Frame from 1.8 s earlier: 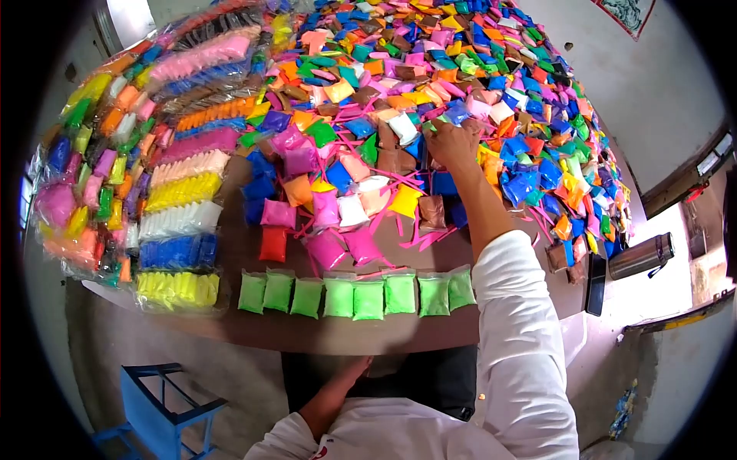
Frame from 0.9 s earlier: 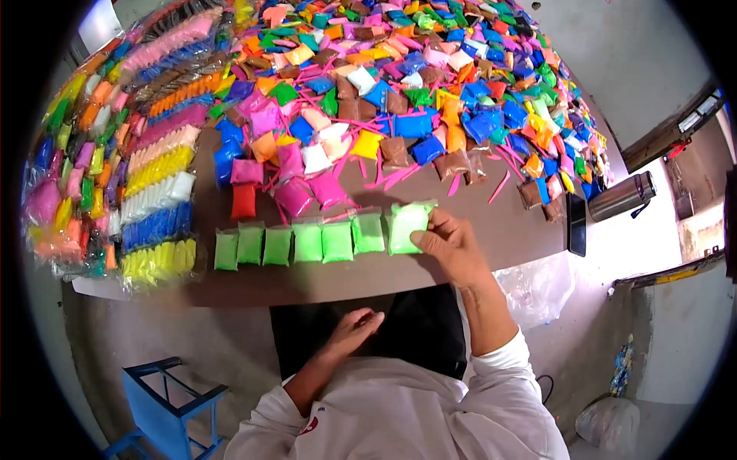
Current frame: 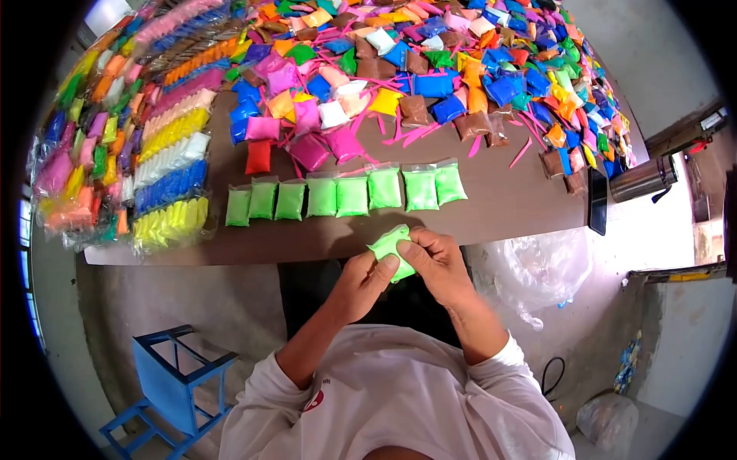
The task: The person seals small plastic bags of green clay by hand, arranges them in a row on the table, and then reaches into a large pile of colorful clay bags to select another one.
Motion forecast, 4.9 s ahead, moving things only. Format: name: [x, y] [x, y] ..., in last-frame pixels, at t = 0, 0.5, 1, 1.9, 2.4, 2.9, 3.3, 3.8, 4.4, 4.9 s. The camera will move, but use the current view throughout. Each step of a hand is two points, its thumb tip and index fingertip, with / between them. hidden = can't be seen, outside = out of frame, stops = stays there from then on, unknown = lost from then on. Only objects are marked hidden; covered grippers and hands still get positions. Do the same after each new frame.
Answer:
light green clay bag: [393, 252] [396, 253] [408, 265] [408, 262] [391, 244] [393, 245] [403, 256] [402, 259] [402, 252] [407, 257]
left hand: [393, 256]/[395, 263] [386, 248]/[381, 261] [400, 265]/[394, 275] [401, 272]/[394, 276] [378, 251]/[379, 261] [383, 255]/[388, 256] [393, 264]/[399, 263] [401, 275]/[401, 282] [396, 265]/[398, 281] [405, 272]/[405, 285]
right hand: [399, 248]/[391, 248] [401, 250]/[394, 251] [403, 251]/[394, 242] [404, 261]/[398, 254] [412, 256]/[404, 248] [408, 256]/[405, 251] [406, 253]/[405, 236] [414, 255]/[406, 246] [406, 256]/[403, 253] [413, 249]/[405, 245]

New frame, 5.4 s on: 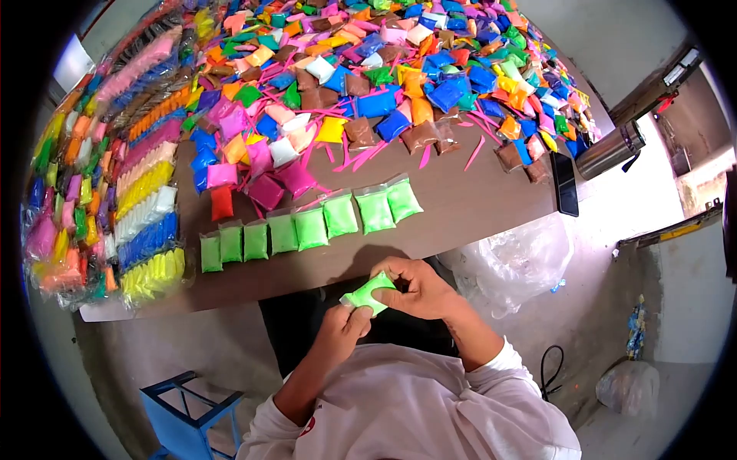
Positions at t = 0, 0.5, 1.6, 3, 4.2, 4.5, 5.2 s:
light green clay bag: [370, 294] [391, 307] [430, 189] stops
left hand: [368, 308]/[369, 319] [388, 320]/[379, 325] [348, 294]/[345, 308] [344, 295]/[345, 305] [357, 305]/[355, 315] [368, 301]/[361, 315] [357, 253]/[349, 273]
right hand: [379, 292]/[380, 288] [400, 312]/[395, 302] [416, 196]/[426, 182] [275, 242]/[271, 230] [335, 234]/[357, 243] [438, 183]/[446, 191] [530, 76]/[531, 75]

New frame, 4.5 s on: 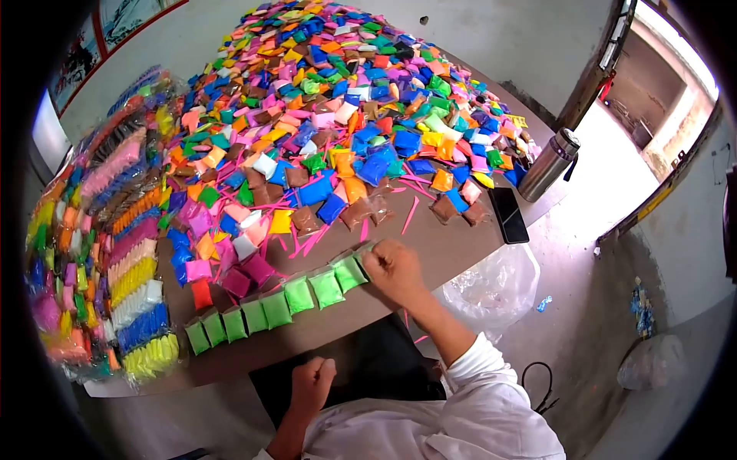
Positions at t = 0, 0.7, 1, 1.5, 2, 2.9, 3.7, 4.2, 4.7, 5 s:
light green clay bag: [440, 127] [440, 127] [431, 118] [379, 208] [319, 334] [315, 347] [323, 356] [330, 360] [321, 349] [316, 344]
left hand: [333, 363]/[330, 375] [316, 325]/[313, 342] [324, 329]/[322, 345] [331, 331]/[324, 334] [324, 341]/[317, 347] [316, 356]/[328, 361] [341, 366]/[336, 362] [341, 370]/[340, 366] [324, 361]/[330, 368] [313, 353]/[324, 365]
right hand: [367, 256]/[377, 261] [451, 124]/[453, 123] [432, 125]/[439, 120] [383, 210]/[380, 200] [321, 333]/[315, 327] [317, 346]/[313, 344] [327, 351]/[324, 353] [329, 360]/[324, 353] [323, 351]/[321, 352] [318, 359]/[312, 350]

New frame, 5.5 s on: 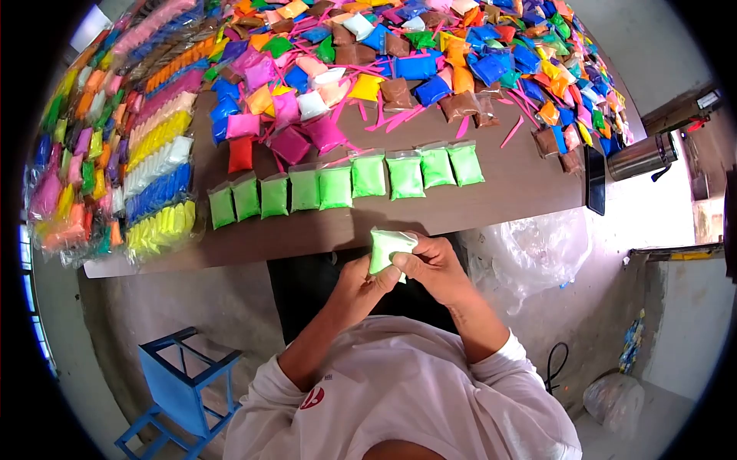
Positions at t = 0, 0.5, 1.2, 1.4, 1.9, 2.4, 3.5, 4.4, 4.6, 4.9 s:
light green clay bag: [389, 250] [509, 179] [493, 163] stops
light green clay bag: hidden hidden hidden hidden hidden [496, 44] [375, 222] [459, 191] [538, 165] [519, 164]
left hand: [398, 268]/[399, 270] [410, 267]/[392, 289] [357, 218]/[352, 248] [362, 222]/[352, 248] [372, 224]/[354, 246] [372, 223]/[356, 245] [378, 238]/[367, 240] [380, 239]/[352, 255] [382, 238]/[356, 254] [382, 235]/[359, 254]
right hand: [392, 262]/[389, 261] [514, 177]/[512, 179] [504, 158]/[510, 154] [526, 91]/[529, 90] [464, 45]/[473, 43] [501, 54]/[503, 43] [375, 216]/[369, 213] [462, 195]/[467, 206] [541, 164]/[537, 176] [524, 161]/[533, 158]

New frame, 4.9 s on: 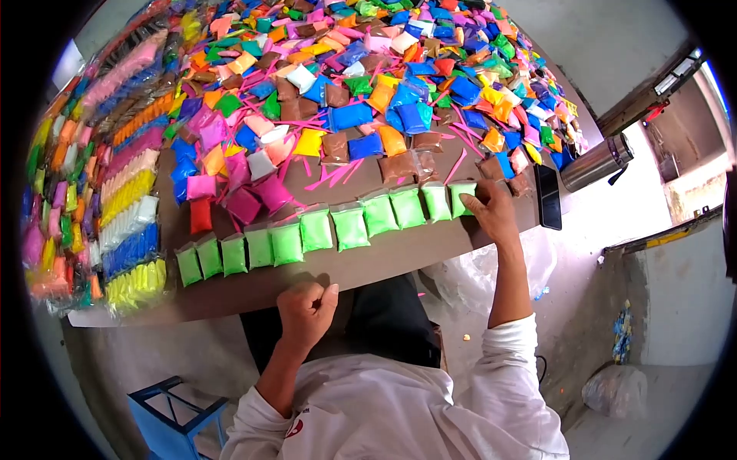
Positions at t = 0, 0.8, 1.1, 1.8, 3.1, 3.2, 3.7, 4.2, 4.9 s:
light green clay bag: hidden hidden hidden hidden hidden hidden hidden [497, 71] [420, 192]
left hand: [332, 286]/[313, 305] [330, 291]/[313, 309] [330, 290]/[313, 308] [328, 293]/[313, 307] [330, 296]/[322, 305] [331, 295]/[322, 305] [334, 284]/[324, 299] [335, 275]/[326, 296] [334, 284]/[326, 293]
right hand: [467, 195]/[476, 190] [424, 202]/[430, 194] [375, 215]/[379, 199] [312, 235]/[308, 219] [225, 272]/[219, 253] [238, 248]/[237, 234] [507, 84]/[512, 78] [501, 74]/[505, 61] [420, 190]/[423, 200]

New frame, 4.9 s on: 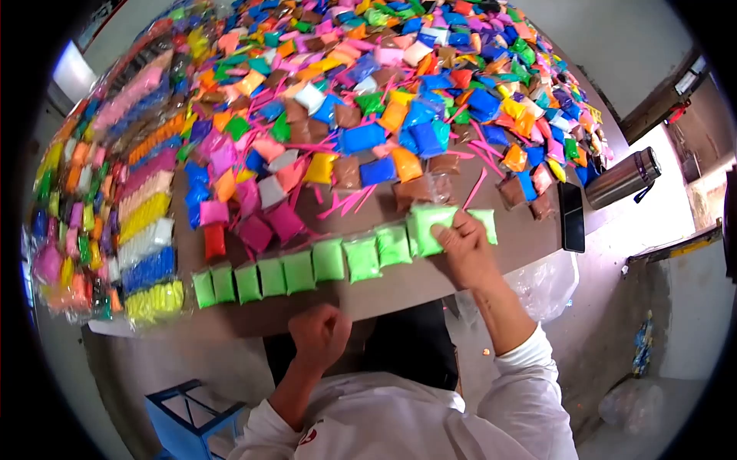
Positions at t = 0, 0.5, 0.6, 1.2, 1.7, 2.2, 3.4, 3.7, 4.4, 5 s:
light green clay bag: [432, 228] [328, 313] [329, 313] [332, 315] [332, 314] [328, 315] [332, 308] [332, 312] [328, 308] [332, 311]
left hand: [343, 316]/[335, 324] [326, 328]/[325, 327] [326, 328]/[325, 328] [326, 319]/[325, 324] [324, 318]/[331, 320] [314, 317]/[329, 326] [322, 318]/[329, 323] [320, 317]/[329, 322] [317, 315]/[327, 323] [335, 331]/[334, 323]
right hand: [431, 226]/[435, 236] [329, 304]/[329, 306] [328, 304]/[330, 310] [334, 325]/[337, 328] [336, 326]/[333, 330] [336, 326]/[336, 339] [333, 317]/[334, 318] [342, 322]/[340, 328] [339, 317]/[339, 323] [329, 318]/[327, 311]

